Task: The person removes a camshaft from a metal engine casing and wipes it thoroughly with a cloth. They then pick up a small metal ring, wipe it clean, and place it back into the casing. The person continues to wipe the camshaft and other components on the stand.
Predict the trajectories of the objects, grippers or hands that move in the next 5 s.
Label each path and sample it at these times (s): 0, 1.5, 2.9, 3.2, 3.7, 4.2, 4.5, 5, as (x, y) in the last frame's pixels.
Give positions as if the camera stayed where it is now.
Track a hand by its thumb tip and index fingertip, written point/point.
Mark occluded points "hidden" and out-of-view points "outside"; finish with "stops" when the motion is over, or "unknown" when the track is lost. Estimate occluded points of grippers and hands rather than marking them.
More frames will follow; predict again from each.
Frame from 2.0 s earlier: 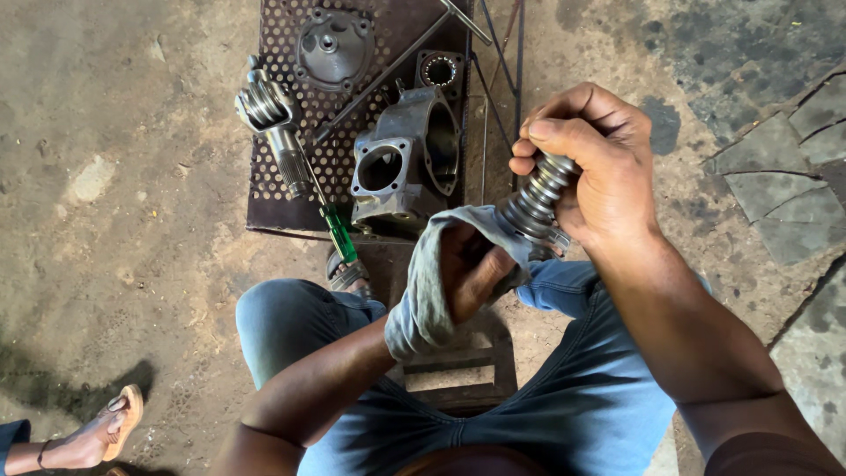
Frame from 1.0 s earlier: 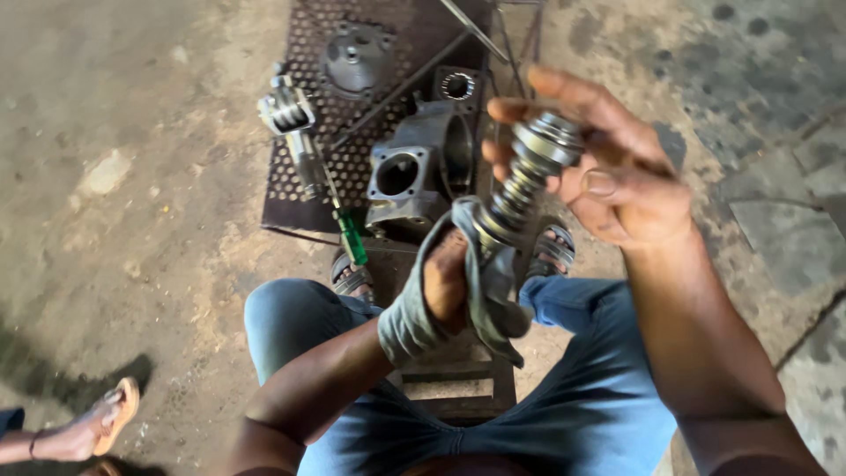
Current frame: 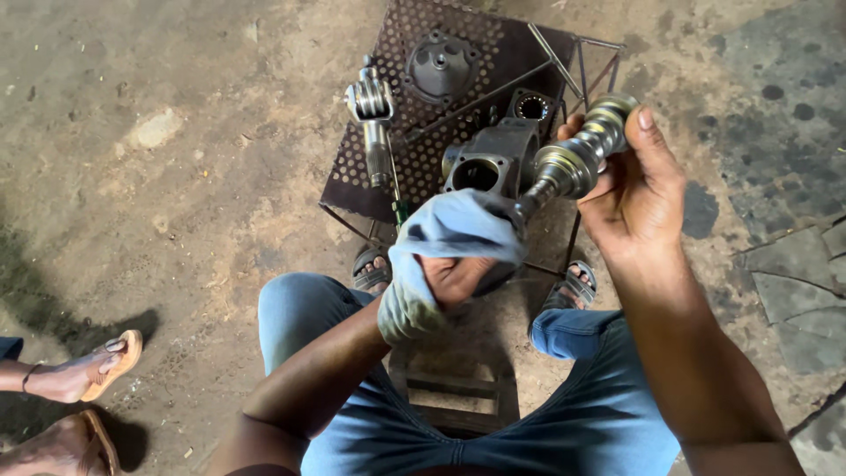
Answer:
steel worm-gear shaft (camshaft): (574, 159) (463, 206) (495, 209) (477, 254) (499, 329) (500, 334) (505, 337) (488, 340)
light blue cloth: (447, 251) (377, 206) (417, 285) (410, 327) (420, 388) (418, 405) (419, 426) (423, 418)
left hand: (501, 243)/(507, 239) (413, 188)/(433, 159) (504, 271)/(494, 246) (490, 265)/(500, 255) (502, 362)/(515, 359) (482, 343)/(472, 364) (483, 382)/(478, 361) (503, 378)/(506, 355)
right hand: (654, 112)/(608, 109) (507, 223)/(452, 224) (486, 245)/(532, 204) (476, 303)/(514, 257) (517, 382)/(497, 344) (484, 371)/(520, 353) (483, 363)/(526, 342) (480, 366)/(518, 345)

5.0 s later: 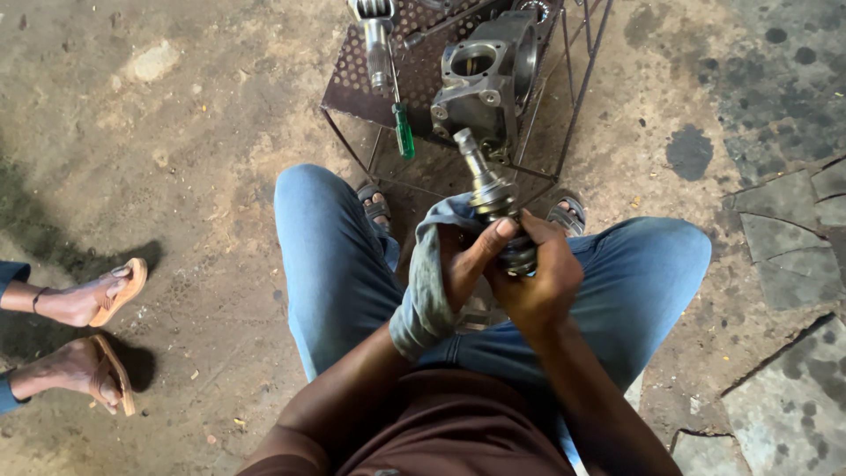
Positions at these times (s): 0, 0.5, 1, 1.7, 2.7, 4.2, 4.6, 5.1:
steel worm-gear shaft (camshaft): (496, 205) (487, 213) (491, 205) (501, 202) (513, 199) (443, 48) (417, 18) (380, 11)
light blue cloth: (430, 271) (423, 273) (426, 274) (432, 277) (379, 207) (413, 103) (392, 71) (337, 82)
left hand: (511, 223)/(513, 215) (497, 226)/(503, 228) (503, 225)/(501, 211) (496, 213)/(500, 209) (386, 202)/(408, 172) (434, 105)/(438, 93) (410, 72)/(417, 58) (357, 47)/(366, 37)
right hand: (483, 246)/(523, 214) (489, 268)/(495, 215) (479, 250)/(521, 199) (486, 250)/(530, 194) (494, 250)/(529, 195) (486, 126)/(496, 96) (433, 92)/(434, 74) (445, 115)/(433, 113)

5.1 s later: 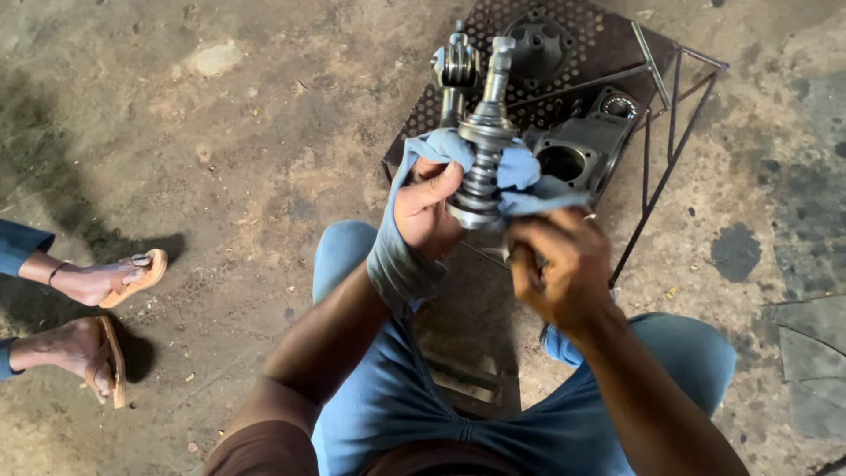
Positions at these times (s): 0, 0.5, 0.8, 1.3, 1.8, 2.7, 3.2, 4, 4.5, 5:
steel worm-gear shaft (camshaft): (485, 139) (521, 306) (507, 276) (489, 267) (680, 112) (602, 42) (605, 41) (601, 52) stops
light blue cloth: (423, 192) (448, 244) (437, 221) (429, 212) (425, 198) (436, 185) (435, 184) (437, 188) (455, 173) (455, 176)
left hand: (453, 169)/(465, 159) (483, 283)/(508, 268) (463, 236)/(492, 235) (441, 172)/(466, 188) (477, 160)/(465, 173) (501, 157)/(484, 170) (497, 156)/(484, 164) (491, 147)/(482, 155) (513, 147)/(502, 157) (515, 152)/(497, 163)
right hand: (524, 240)/(513, 236) (547, 295)/(544, 252) (535, 326)/(521, 257) (482, 306)/(477, 268) (700, 101)/(680, 110) (577, 58)/(608, 29) (581, 67)/(615, 23) (618, 220)/(601, 187) (588, 237)/(566, 208) (577, 250)/(581, 207)

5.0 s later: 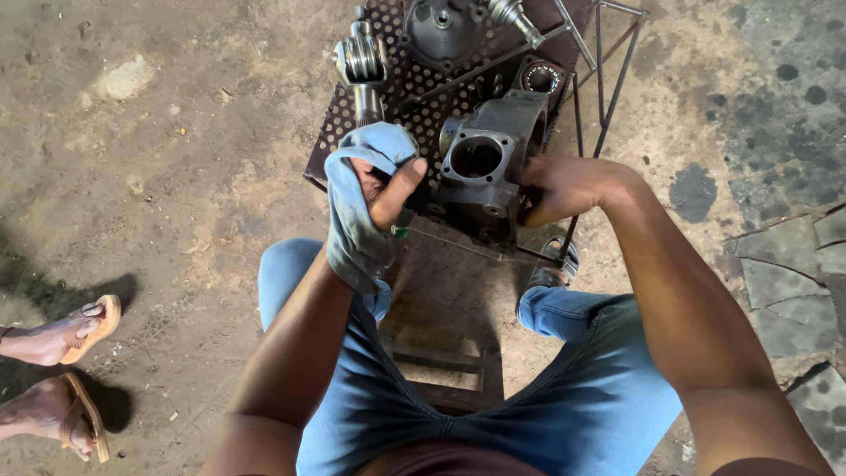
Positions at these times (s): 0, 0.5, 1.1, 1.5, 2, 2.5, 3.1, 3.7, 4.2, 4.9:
light blue cloth: (362, 201) (359, 208) (357, 212) (356, 217) (354, 215) (383, 305) (421, 291) (421, 253) (452, 251) (449, 238)
small ball-bearing ring: hidden hidden hidden hidden hidden (611, 162) (496, 229) (463, 149) (518, 220) (529, 225)
left hand: (420, 162)/(404, 177) (419, 165)/(406, 177) (414, 167)/(404, 175) (411, 169)/(401, 177) (384, 201)/(391, 175) (310, 289)/(418, 285) (465, 269)/(471, 238) (502, 229)/(522, 224) (439, 197)/(484, 208) (491, 241)/(495, 204)
right hand: (529, 225)/(528, 177) (538, 202)/(522, 177) (542, 215)/(526, 175) (548, 211)/(524, 171) (545, 206)/(529, 188) (636, 178)/(628, 152) (669, 205)/(554, 171) (454, 318)/(448, 278) (543, 247)/(546, 228) (557, 239)/(554, 217)

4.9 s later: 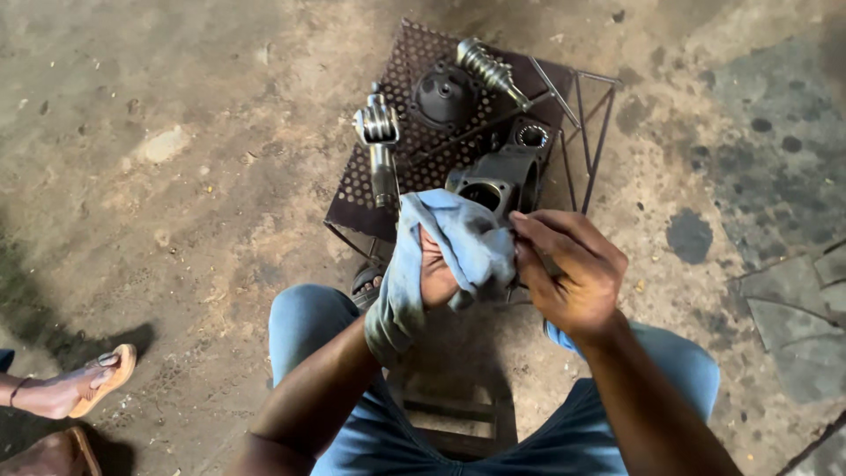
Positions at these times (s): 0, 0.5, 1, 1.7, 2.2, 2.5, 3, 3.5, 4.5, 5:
light blue cloth: (443, 254) (449, 256) (449, 261) (454, 261) (451, 261) (449, 261) (450, 259) (424, 261) (416, 268) (446, 266)
small ball-bearing ring: (509, 233) (516, 236) (519, 232) (522, 226) (523, 223) (519, 228) (522, 225) (547, 213) (417, 194) (490, 251)
left hand: (480, 255)/(483, 223) (486, 259)/(486, 225) (490, 263)/(498, 242) (496, 268)/(507, 245) (492, 269)/(507, 251) (481, 269)/(491, 245) (459, 236)/(472, 222) (417, 244)/(439, 235) (407, 224)/(425, 202) (500, 291)/(492, 277)
right hand: (532, 242)/(525, 218) (531, 237)/(527, 218) (541, 235)/(532, 207) (533, 226)/(539, 200) (537, 227)/(539, 201) (528, 230)/(531, 210) (527, 238)/(534, 208) (570, 225)/(573, 205) (459, 329)/(456, 313) (534, 286)/(531, 272)

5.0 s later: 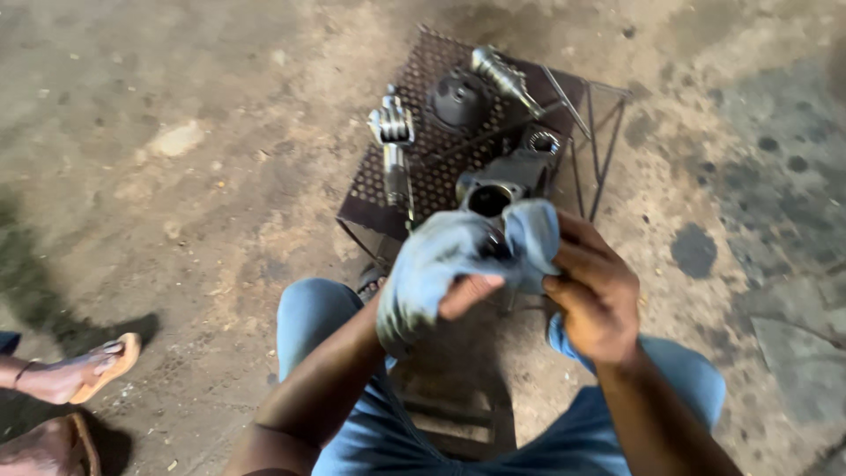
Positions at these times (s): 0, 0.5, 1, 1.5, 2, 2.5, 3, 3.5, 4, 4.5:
light blue cloth: (456, 258) (466, 285) (468, 271) (454, 274) (465, 268) (469, 306) (479, 285) (490, 316) (250, 251) (346, 218)
small ball-bearing ring: (500, 245) (539, 253) (520, 233) hidden hidden hidden (507, 231) (560, 217) (607, 204) (582, 195)
left hand: (509, 284)/(502, 269) (519, 317)/(522, 280) (503, 257)/(512, 249) (506, 262)/(507, 234) (505, 272)/(511, 236) (529, 246)/(527, 230) (509, 242)/(502, 236) (510, 324)/(526, 297) (335, 204)/(338, 191) (364, 164)/(368, 156)
right hand: (542, 281)/(540, 265) (546, 260)/(536, 240) (538, 253)/(546, 232) (556, 237)/(544, 216) (537, 208)/(535, 198) (532, 220)/(532, 196) (508, 246)/(502, 233) (513, 253)/(502, 230) (603, 188)/(604, 173) (579, 183)/(585, 167)

